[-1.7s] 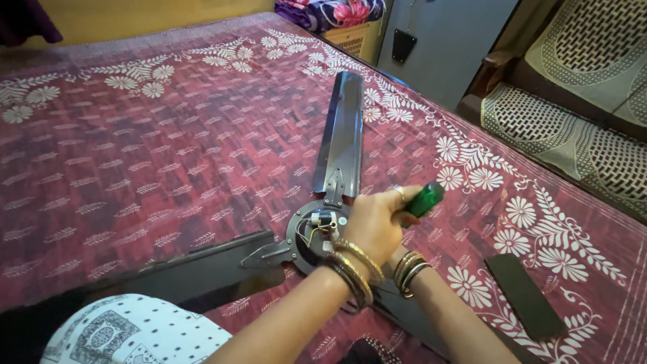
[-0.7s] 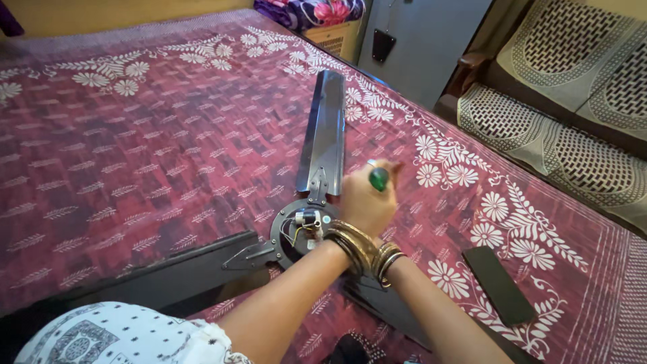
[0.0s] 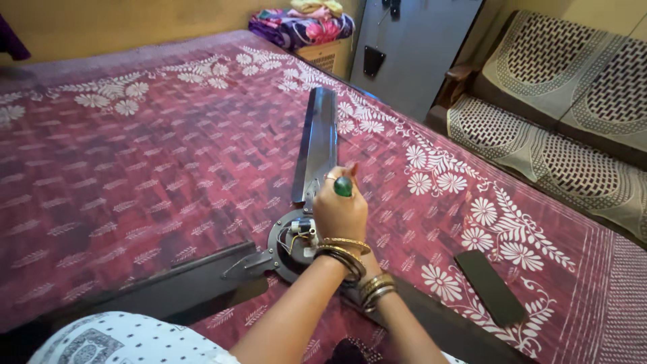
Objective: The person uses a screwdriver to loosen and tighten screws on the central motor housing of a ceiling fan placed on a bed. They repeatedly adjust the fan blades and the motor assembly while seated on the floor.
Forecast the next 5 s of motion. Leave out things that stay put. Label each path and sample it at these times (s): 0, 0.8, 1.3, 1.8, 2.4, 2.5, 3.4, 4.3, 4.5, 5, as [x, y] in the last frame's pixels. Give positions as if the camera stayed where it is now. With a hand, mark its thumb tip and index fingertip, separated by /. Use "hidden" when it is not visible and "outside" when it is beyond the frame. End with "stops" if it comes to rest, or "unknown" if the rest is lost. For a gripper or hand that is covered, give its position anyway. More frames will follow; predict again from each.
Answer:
green-handled screwdriver: [344, 188] [371, 198] [371, 191] [371, 192] [382, 192] [378, 192] [387, 195] [367, 188] [366, 192] [361, 200]
left hand: [350, 174]/[347, 170] [376, 208]/[394, 197] [366, 207]/[371, 174] [379, 210]/[373, 173] [398, 183]/[403, 195] [389, 178]/[398, 201] [382, 186]/[392, 198] [375, 171]/[384, 209] [349, 158]/[366, 193] [377, 177]/[386, 202]
right hand: [339, 247]/[334, 245] [347, 260]/[339, 257] [334, 263]/[337, 253] [345, 238]/[340, 237] [351, 248]/[343, 245] [351, 250]/[345, 248] [347, 226]/[346, 216] [338, 243]/[336, 222] [347, 245]/[351, 223] [335, 223]/[342, 207]

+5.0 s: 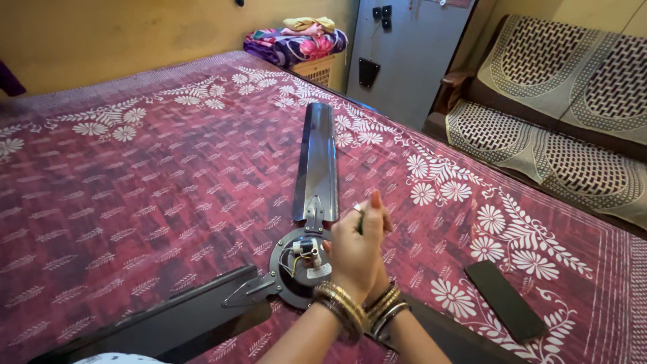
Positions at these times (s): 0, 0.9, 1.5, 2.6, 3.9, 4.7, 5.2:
green-handled screwdriver: [360, 223] [379, 215] [382, 230] [374, 214] [369, 206] [353, 216] [365, 208]
left hand: [375, 202]/[386, 227] [368, 180]/[383, 223] [390, 197]/[396, 234] [348, 188]/[380, 208] [375, 188]/[386, 213] [352, 214]/[360, 183] [355, 226]/[367, 190]
right hand: [334, 246]/[341, 228] [348, 259]/[347, 247] [345, 245]/[344, 234] [353, 273]/[353, 262] [372, 250]/[359, 249] [349, 245]/[342, 242] [352, 248]/[346, 238]

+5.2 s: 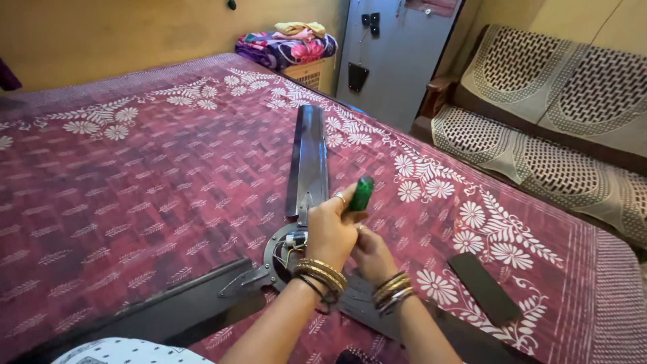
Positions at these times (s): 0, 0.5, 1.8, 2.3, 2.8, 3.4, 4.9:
green-handled screwdriver: [358, 201] [370, 205] [337, 242] hidden hidden [382, 223] [388, 225]
left hand: [349, 217]/[359, 184] [366, 220]/[372, 194] [342, 158]/[352, 139] [381, 184]/[376, 156] [395, 181]/[392, 153] [406, 236]/[409, 202] [399, 241]/[385, 203]
right hand: [346, 241]/[340, 231] [386, 178]/[371, 175] [342, 185]/[347, 158] [395, 175]/[389, 161] [370, 241]/[384, 215] [369, 249]/[366, 241] [359, 260]/[360, 249]

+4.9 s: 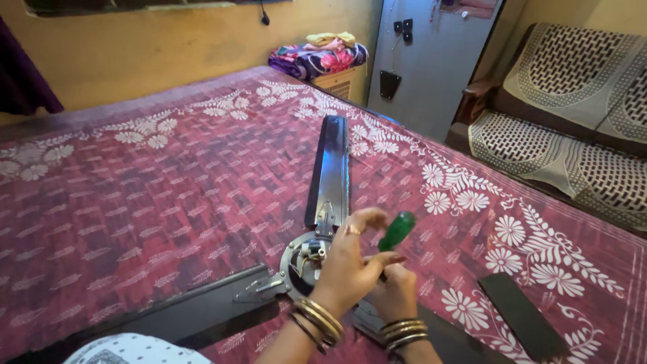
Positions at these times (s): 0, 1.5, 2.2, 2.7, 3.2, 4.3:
green-handled screwdriver: [392, 238] [391, 232] [387, 228] [378, 232] [378, 230] [370, 222]
left hand: [399, 255]/[383, 215] [385, 245]/[392, 214] [377, 243]/[376, 226] [374, 250]/[374, 230] [378, 253]/[379, 221] [358, 238]/[371, 212]

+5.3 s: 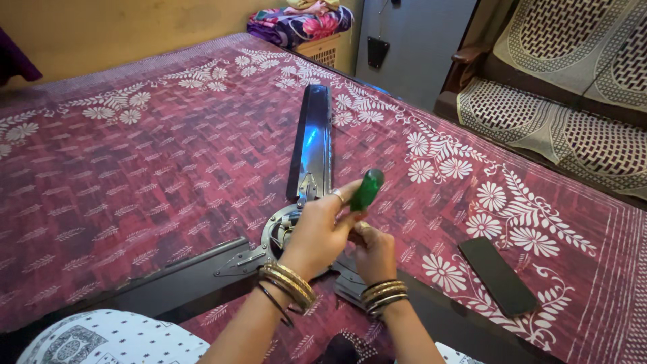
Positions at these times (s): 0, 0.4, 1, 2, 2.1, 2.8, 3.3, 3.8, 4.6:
green-handled screwdriver: [364, 195] [352, 194] [371, 204] [325, 228] [327, 229] [322, 197] [319, 209] [323, 216] [323, 204]
left hand: [355, 217]/[361, 185] [355, 212]/[345, 196] [356, 228]/[364, 194] [296, 235]/[320, 202] [306, 235]/[327, 213] [308, 209]/[313, 189] [295, 213]/[308, 196] [306, 227]/[301, 199] [300, 209]/[308, 182]
right hand: [353, 239]/[345, 224] [342, 241]/[341, 230] [347, 245]/[344, 234] [316, 252]/[315, 242] [321, 250]/[318, 240] [318, 238]/[320, 232] [321, 245]/[317, 242] [316, 241]/[313, 240] [327, 245]/[321, 233]

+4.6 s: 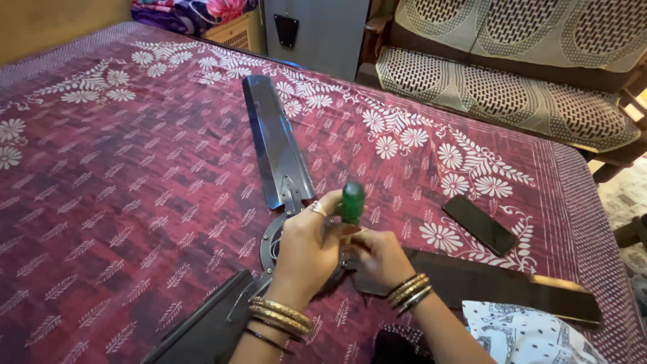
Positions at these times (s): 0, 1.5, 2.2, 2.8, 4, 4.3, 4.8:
green-handled screwdriver: [351, 208] [355, 206] [355, 220] [320, 236] [287, 261] [286, 263] [278, 268]
small metal screw: hidden hidden hidden hidden [348, 261] [353, 255] [376, 237]
left hand: [345, 224]/[349, 192] [362, 226]/[347, 205] [375, 234]/[365, 220] [322, 215]/[311, 204] [277, 236]/[272, 230] [276, 237]/[272, 233] [258, 239]/[261, 233]
right hand: [353, 248]/[343, 237] [349, 245]/[346, 238] [356, 250]/[352, 244] [368, 267]/[365, 259] [350, 262]/[350, 258] [358, 256]/[357, 251] [378, 239]/[377, 235]

